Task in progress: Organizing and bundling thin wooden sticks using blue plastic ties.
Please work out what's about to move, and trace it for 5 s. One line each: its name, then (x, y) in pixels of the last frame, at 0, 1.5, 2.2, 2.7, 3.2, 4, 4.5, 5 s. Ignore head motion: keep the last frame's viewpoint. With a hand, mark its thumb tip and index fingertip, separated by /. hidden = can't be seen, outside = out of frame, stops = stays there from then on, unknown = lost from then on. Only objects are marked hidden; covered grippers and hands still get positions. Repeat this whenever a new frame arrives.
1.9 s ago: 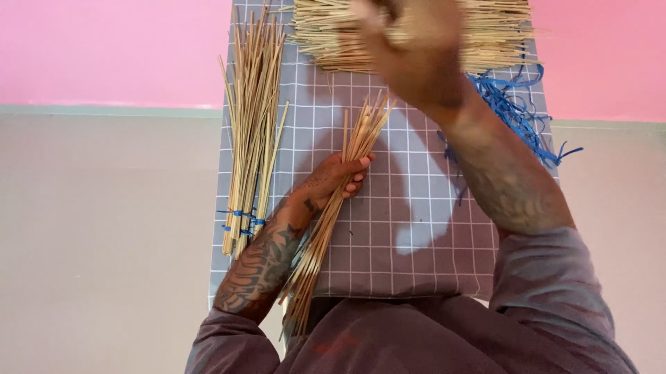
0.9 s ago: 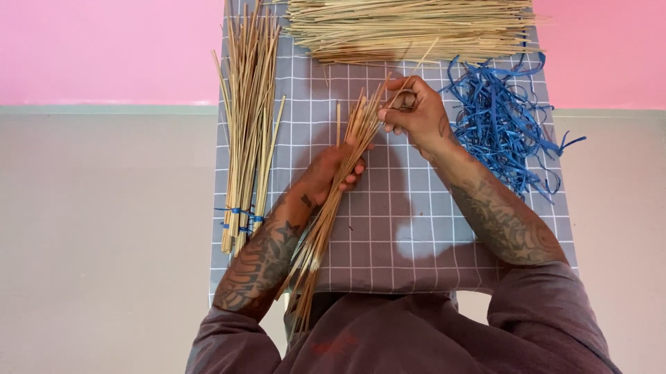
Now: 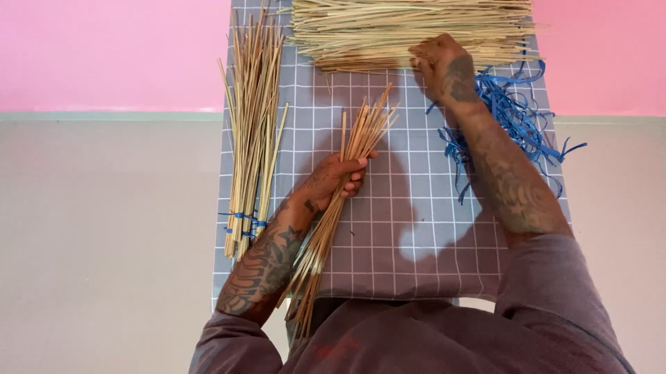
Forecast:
thin wooden stick: hidden (412, 78) (371, 137) hidden hidden hidden hidden hidden
thin wooden stick: hidden hidden hidden hidden hidden (438, 72) (358, 183) hidden
left hand: (363, 161)/(376, 156) (361, 157)/(376, 156) (363, 159)/(375, 154) (362, 165)/(375, 155) (361, 165)/(374, 155) (361, 160)/(361, 162) (362, 150)/(361, 167) (368, 163)/(363, 168)
right hand: (420, 60)/(412, 52) (422, 70)/(425, 67) (425, 64)/(418, 53) (426, 54)/(427, 47) (452, 34)/(445, 28) (434, 91)/(435, 81) (357, 182)/(361, 190) (368, 175)/(377, 174)

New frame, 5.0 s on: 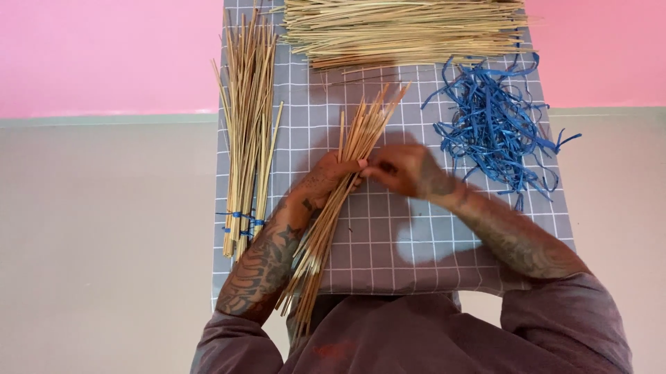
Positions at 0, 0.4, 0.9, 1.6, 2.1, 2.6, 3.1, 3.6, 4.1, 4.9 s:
bundle of thin wooden sticks: (330, 211) (331, 209) (332, 205) (292, 118) (402, 68) (401, 80) (399, 87) (386, 97) (393, 91) (390, 101)
left hand: (365, 161)/(361, 167) (363, 172)/(359, 165) (369, 170)/(365, 153) (302, 117)/(340, 110) (444, 94)/(421, 13) (442, 102)/(415, 125) (434, 122)/(421, 107) (425, 127)/(416, 121) (425, 102)/(416, 113) (423, 113)/(394, 146)
right hand: (366, 173)/(375, 172) (347, 153)/(324, 151) (346, 154)/(351, 146) (406, 84)/(425, 92) (373, 108)/(373, 119) (360, 147)/(360, 136) (356, 160)/(355, 155) (349, 165)/(352, 146) (352, 169)/(350, 150) (350, 169)/(352, 142)

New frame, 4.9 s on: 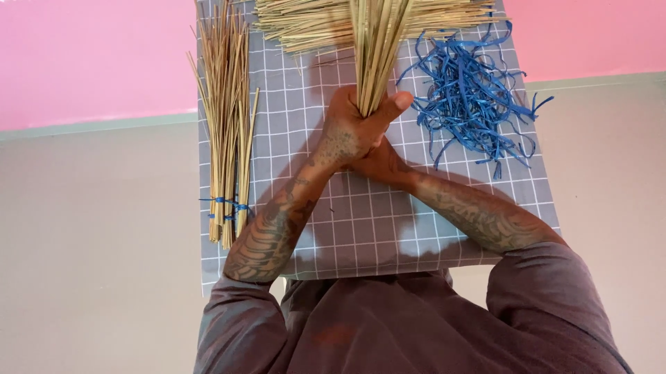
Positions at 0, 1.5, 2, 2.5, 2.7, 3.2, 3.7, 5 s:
blue plastic tie: hidden hidden hidden (514, 106) (524, 97) (566, 90) (584, 68) (405, 103)
left hand: (403, 92)/(378, 129) (395, 102)/(368, 132) (390, 103)/(368, 135) (389, 101)/(368, 135) (389, 110)/(369, 131) (387, 109)/(367, 131) (386, 110)/(368, 132) (395, 113)/(397, 108)
right hand: (339, 157)/(340, 129) (376, 168)/(367, 143) (439, 151)/(437, 154) (461, 134)/(456, 136) (531, 96)/(533, 94) (571, 83)/(565, 78) (607, 60)/(588, 60) (415, 108)/(417, 107)

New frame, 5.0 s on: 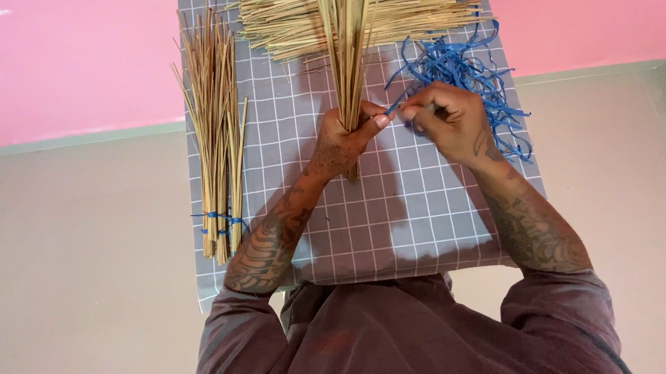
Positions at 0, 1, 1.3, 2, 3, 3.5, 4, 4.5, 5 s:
bundle of thin wooden sticks: (349, 91) (343, 91) (341, 92) (342, 93) (263, 72) (180, 135) (220, 185) (267, 207) (291, 220)
blue plastic tie: (393, 107) (387, 106) (386, 105) (391, 105) hidden hidden hidden (373, 148) (373, 153)
left hand: (384, 118)/(386, 113) (382, 119)/(382, 120) (380, 117)/(381, 119) (378, 117)/(383, 115) (306, 78)/(330, 81) (254, 118)/(282, 114) (370, 223)/(362, 188) (330, 182)/(324, 146) (320, 146)/(325, 173)
right hand: (404, 112)/(405, 112) (586, 61)/(579, 76) (609, 80)/(619, 65) (405, 107)/(406, 82) (363, 162)/(373, 116) (334, 165)/(350, 157) (346, 150)/(354, 148) (361, 159)/(366, 133) (375, 152)/(363, 118)

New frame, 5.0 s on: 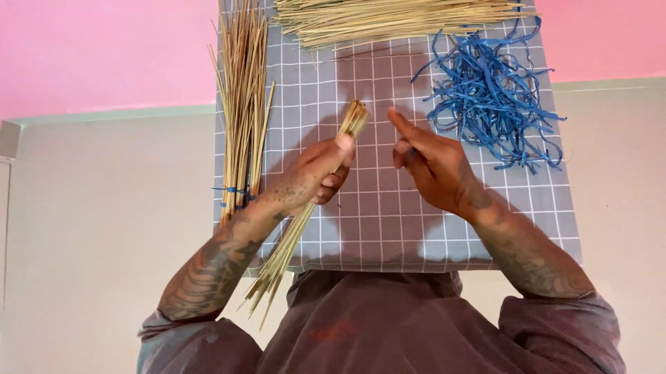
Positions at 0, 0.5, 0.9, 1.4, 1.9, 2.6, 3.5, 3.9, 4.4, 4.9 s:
bundle of thin wooden sticks: (307, 208) (318, 208) (328, 209) (342, 209) (342, 211) (345, 226) (340, 225) (351, 219) (336, 227) (343, 236)
blue plastic tie: (397, 148) (396, 154) (370, 159) (382, 158) (380, 167) (395, 205) (386, 201) (399, 201) (374, 190) (390, 215)
left hand: (343, 135)/(346, 163) (350, 129)/(367, 154) (369, 144)/(387, 117) (374, 164)/(396, 138) (376, 150)/(379, 201) (390, 185)/(386, 226) (382, 179)/(381, 222) (392, 201)/(389, 200) (367, 165)/(372, 206) (393, 210)/(386, 217)
right hand: (399, 147)/(390, 110) (395, 164)/(392, 136) (381, 168)/(387, 153) (384, 158)/(415, 165) (378, 173)/(406, 172) (401, 178)/(402, 172) (403, 189)/(400, 194) (387, 182)/(391, 180) (392, 201)/(383, 201) (401, 192)/(400, 198)

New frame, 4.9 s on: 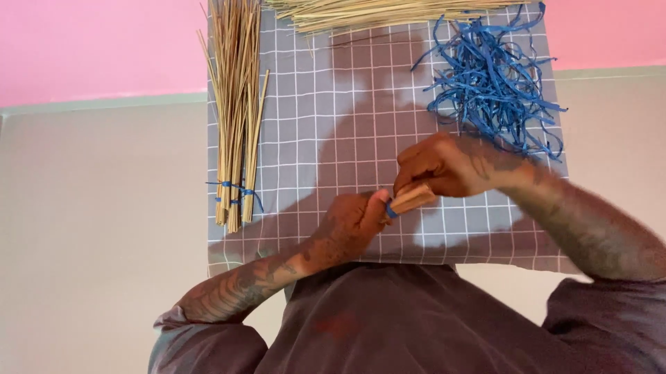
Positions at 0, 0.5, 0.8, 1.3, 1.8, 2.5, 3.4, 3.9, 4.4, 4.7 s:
bundle of thin wooden sticks: (343, 234) (349, 222) (336, 232) (361, 190) (383, 171) (403, 174) (421, 171) (419, 166) (405, 132) (449, 80)
blue plastic tie: (390, 211) (377, 193) (369, 181) (390, 139) (395, 119) (346, 102) (337, 126) (339, 142) (305, 128) (322, 141)
left hand: (393, 207)/(387, 213) (385, 176)/(386, 207) (363, 169)/(359, 211) (367, 131)/(399, 140) (383, 127)/(401, 113) (341, 122)/(341, 111) (330, 124)/(334, 98) (332, 140)/(331, 126) (298, 128)/(292, 116) (315, 145)/(306, 132)
right hand: (401, 188)/(400, 193) (385, 175)/(396, 177) (364, 192)/(373, 189) (394, 153)/(418, 152) (405, 136)/(423, 124) (356, 108)/(356, 97) (357, 115)/(344, 101) (351, 130)/(341, 118) (382, 170)/(373, 115) (421, 87)/(412, 85)

